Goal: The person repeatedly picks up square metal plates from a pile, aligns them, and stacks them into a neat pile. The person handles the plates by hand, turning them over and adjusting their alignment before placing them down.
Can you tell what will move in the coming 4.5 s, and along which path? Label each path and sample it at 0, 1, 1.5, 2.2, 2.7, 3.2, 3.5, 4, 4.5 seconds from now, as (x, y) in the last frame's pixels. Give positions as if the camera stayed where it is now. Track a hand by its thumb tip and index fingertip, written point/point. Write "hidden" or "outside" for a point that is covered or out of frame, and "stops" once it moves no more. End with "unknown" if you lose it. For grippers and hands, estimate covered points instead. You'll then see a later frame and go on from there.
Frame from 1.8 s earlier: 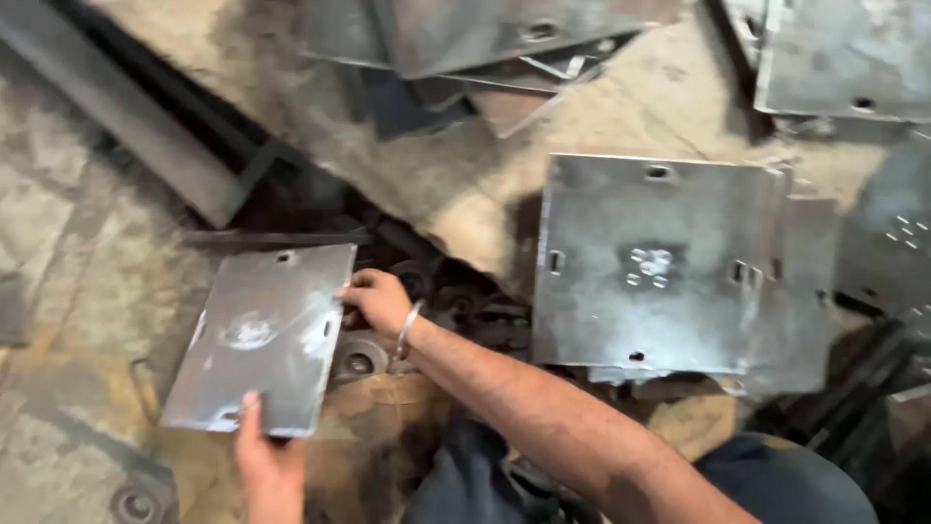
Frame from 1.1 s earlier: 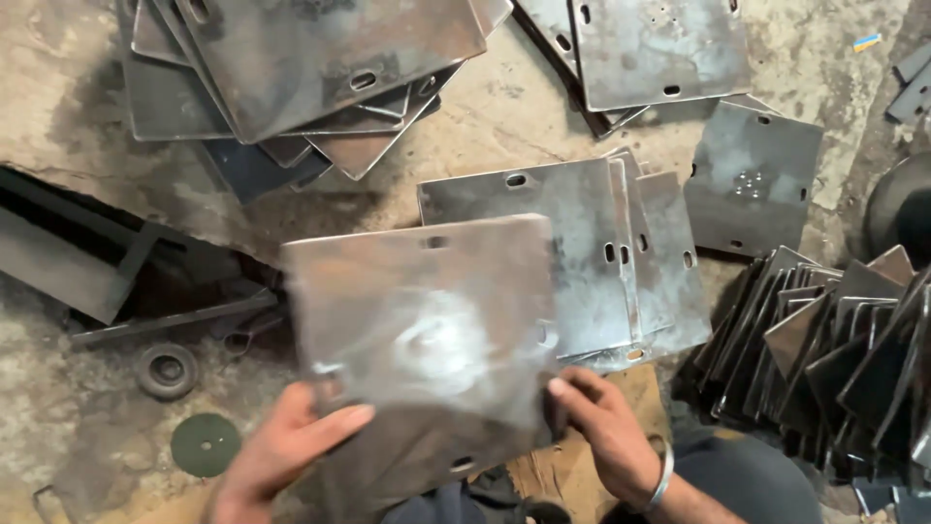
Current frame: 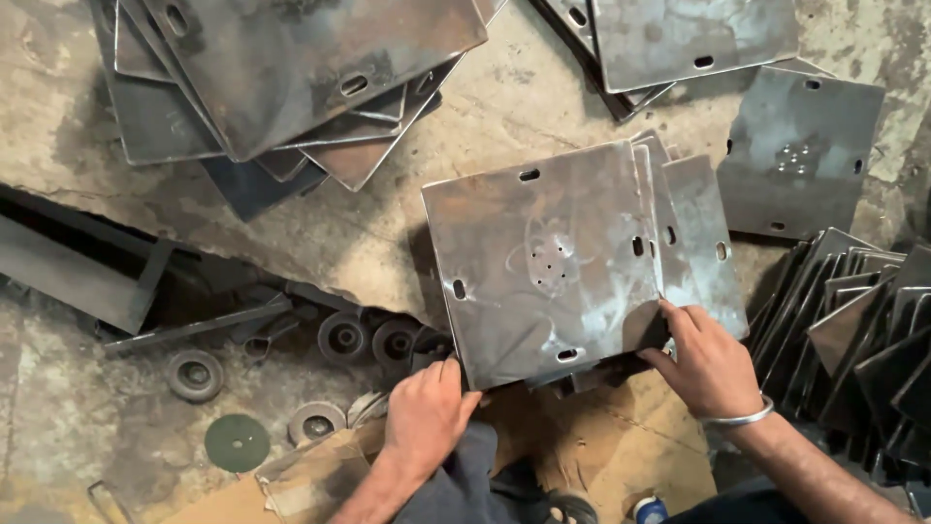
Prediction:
square slotted steel plate: (547, 263) (543, 252) (541, 255) (540, 252) (540, 259) (543, 271) (543, 271) (528, 276) (528, 272)
left hand: (486, 400)/(454, 378) (474, 386)/(451, 386) (476, 387)/(448, 376) (472, 383)/(446, 374) (474, 385)/(446, 377) (475, 394)/(449, 382) (473, 390)/(450, 377) (443, 386)/(414, 376) (441, 385)/(412, 378)
right hand: (645, 355)/(664, 299) (643, 341)/(656, 300) (641, 347)/(654, 307) (640, 344)/(655, 302) (641, 348)/(653, 305) (642, 350)/(654, 304) (640, 352)/(650, 308) (611, 378)/(629, 339) (611, 380)/(630, 340)

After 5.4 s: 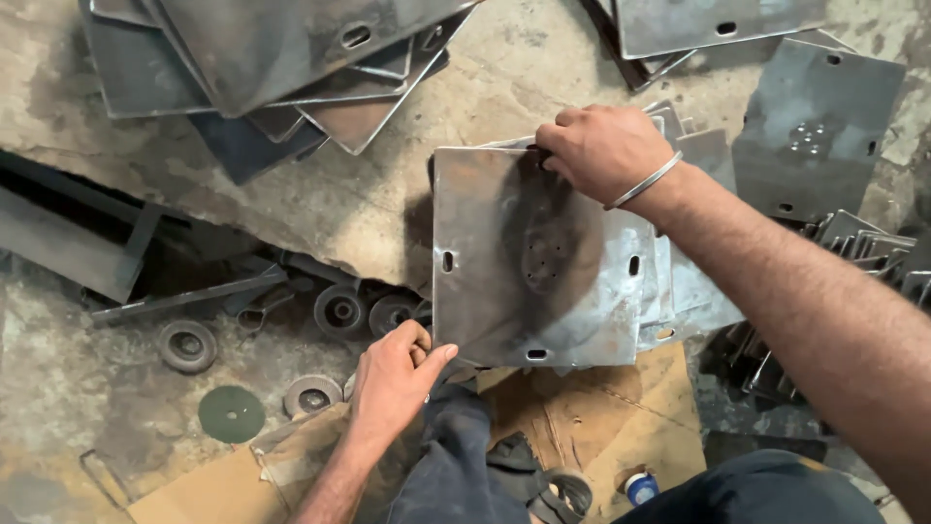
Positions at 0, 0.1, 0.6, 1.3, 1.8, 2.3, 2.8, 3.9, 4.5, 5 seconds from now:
square slotted steel plate: (540, 259) (541, 259) (588, 267) (553, 279) (540, 268) (542, 260) (535, 248) (531, 253) (533, 272) (545, 261)
left hand: (453, 348)/(420, 354) (451, 347)/(420, 357) (453, 221)/(440, 194) (470, 370)/(415, 296) (467, 376)/(427, 320) (463, 375)/(428, 324) (456, 366)/(420, 350) (443, 367)/(417, 366) (444, 381)/(419, 371) (447, 377)/(425, 376)
right hand: (549, 168)/(558, 151) (548, 164)/(559, 151) (709, 225)/(724, 244) (650, 276)/(651, 277) (614, 378)/(649, 318) (621, 366)/(645, 319) (608, 358)/(634, 326) (608, 358)/(632, 338) (601, 355)/(635, 310) (604, 358)/(633, 315)

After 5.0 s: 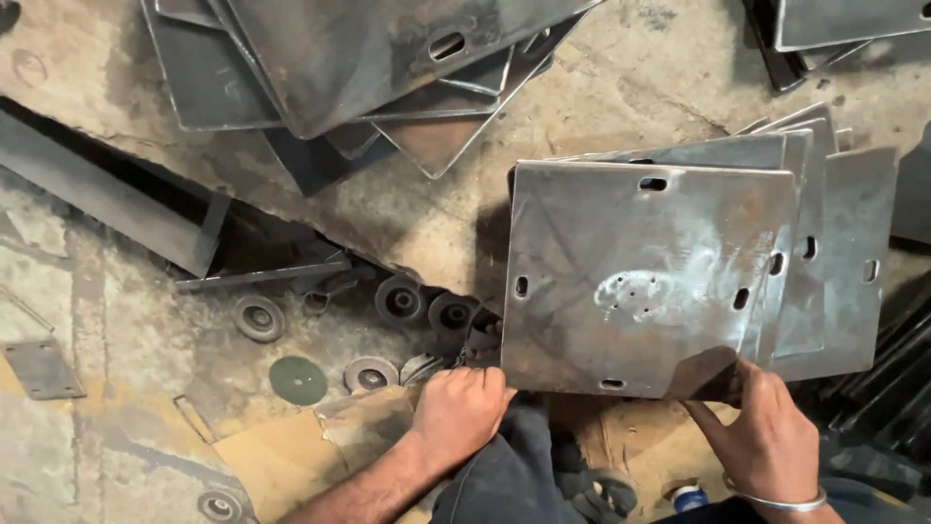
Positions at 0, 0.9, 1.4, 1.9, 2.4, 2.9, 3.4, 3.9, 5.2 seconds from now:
square slotted steel plate: (634, 287) (613, 274) (621, 269) (617, 268) (625, 270) (623, 262) (627, 291) (588, 328) (819, 265)
left hand: (512, 395)/(489, 392) (510, 388)/(483, 382) (514, 382)/(481, 376) (508, 385)/(476, 380) (514, 389)/(478, 378) (504, 379)/(477, 363) (530, 292)/(502, 298) (511, 329)/(517, 317) (625, 265)/(603, 258)
right hand: (690, 403)/(735, 361) (704, 410)/(739, 374) (695, 402)/(734, 369) (690, 395)/(723, 371) (692, 396)/(720, 378) (692, 389)/(725, 368) (729, 321)/(768, 307) (689, 338)/(718, 333) (871, 291)/(928, 267)

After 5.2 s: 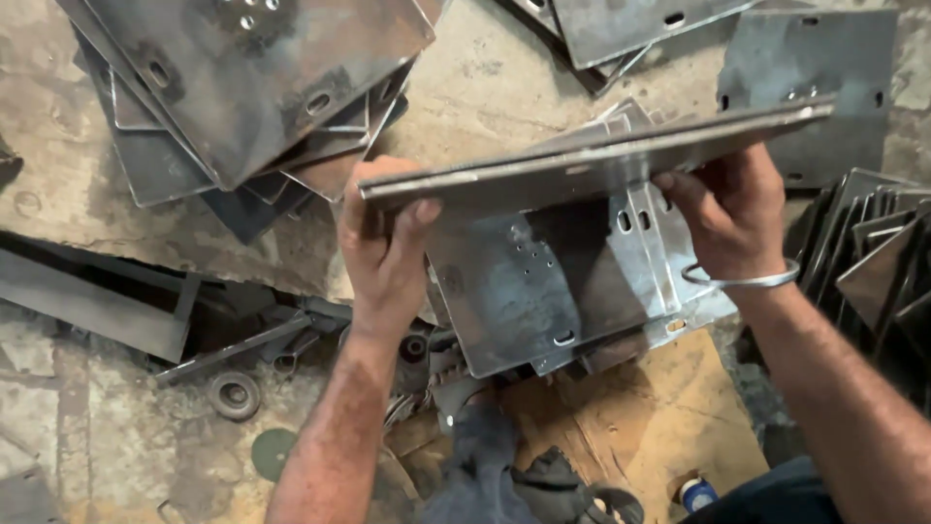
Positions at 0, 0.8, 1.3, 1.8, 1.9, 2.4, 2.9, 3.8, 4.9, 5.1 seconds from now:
square slotted steel plate: (589, 163) (593, 205) (538, 194) (548, 295) (542, 287) (538, 281) (512, 286) (512, 296) outside outside
square slotted steel plate: (589, 151) (596, 196) hidden hidden hidden hidden (521, 269) hidden hidden hidden
left hand: (433, 197)/(421, 199) (444, 229)/(431, 217) (428, 203)/(422, 183) (453, 280)/(456, 286) (448, 273)/(458, 268) (414, 253)/(451, 267) (373, 261)/(442, 250) (425, 290)/(441, 283) (459, 199)/(469, 172) (417, 244)/(431, 220)
right hand: (664, 179)/(690, 147) (641, 186)/(645, 171) (654, 219)/(647, 177) (667, 320)/(659, 290) (661, 313)/(654, 286) (658, 290)/(662, 279) (663, 273)/(656, 256) (614, 275)/(608, 274) outside outside

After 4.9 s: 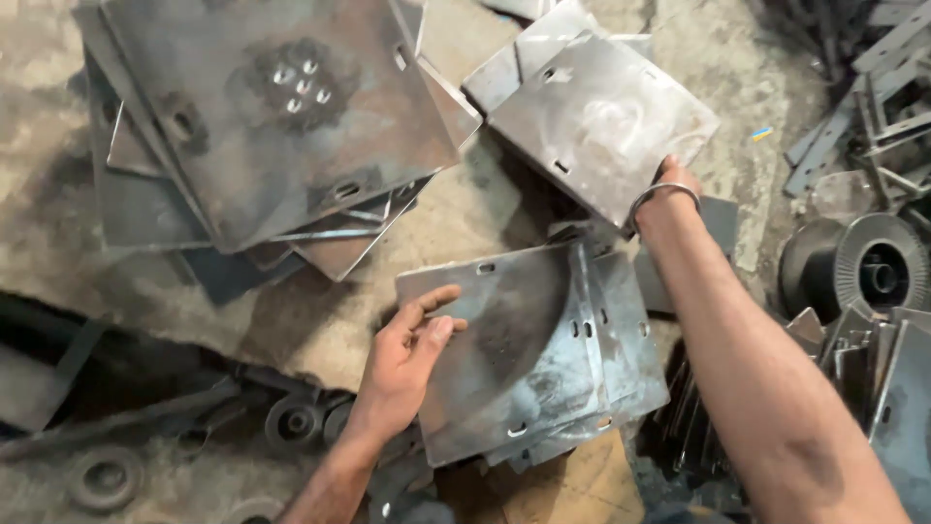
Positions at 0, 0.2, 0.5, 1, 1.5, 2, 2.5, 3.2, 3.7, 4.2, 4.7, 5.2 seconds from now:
pair of square steel plates with countersunk holes: (291, 90) (291, 90) (291, 90) (237, 101) (302, 200) (286, 184) (363, 355) (599, 349) (595, 326) (599, 334) (594, 336) (590, 350)
left hand: (445, 322)/(454, 295) (390, 359)/(406, 333) (275, 376)/(295, 356) (144, 215)/(104, 209) (148, 269)/(113, 252) (104, 277)/(109, 273) (247, 332)/(243, 320) (467, 364)/(465, 345) (444, 337)/(446, 317) (458, 332)/(444, 300) (450, 332)/(439, 305) (451, 344)/(449, 330)
right hand: (669, 151)/(656, 145) (685, 159)/(691, 167) (597, 163)/(599, 152) (370, 131)/(414, 124) (409, 250)/(419, 254) (389, 232)/(391, 230) (449, 365)/(449, 349) (602, 346)/(631, 323) (610, 336)/(640, 318) (612, 346)/(640, 319) (613, 348)/(636, 333) (615, 345)/(625, 331)

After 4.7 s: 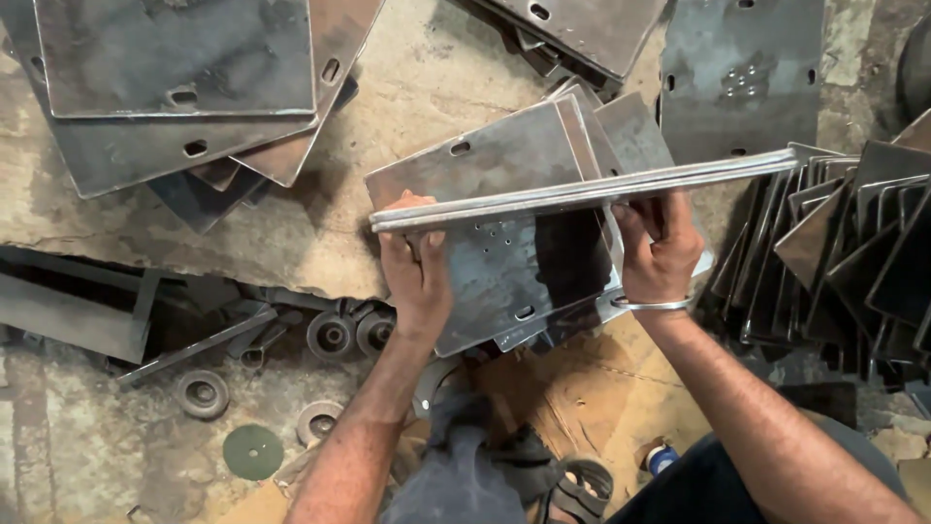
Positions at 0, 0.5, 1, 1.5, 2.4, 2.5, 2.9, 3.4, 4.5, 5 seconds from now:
pair of square steel plates with countersunk holes: (582, 192) (580, 209) (468, 230) (466, 239) (458, 239) (449, 237) (459, 244) (453, 246) (455, 247) (468, 251)
left hand: (432, 226)/(416, 202) (432, 235)/(429, 223) (378, 240)/(370, 271) (385, 253)/(379, 279) (386, 336)/(360, 317) (396, 357)/(373, 339) (422, 362)/(393, 363) (411, 370)/(372, 377) (381, 357)/(367, 329) (393, 363)/(367, 343)
right hand: (621, 207)/(644, 184) (623, 204)/(633, 186) (565, 253)/(569, 258) (554, 253)/(583, 254) (554, 228)/(570, 195) (518, 198)/(532, 165) (435, 173)/(438, 146) (440, 156)/(442, 134) (574, 256)/(590, 218) (553, 351)/(571, 282)

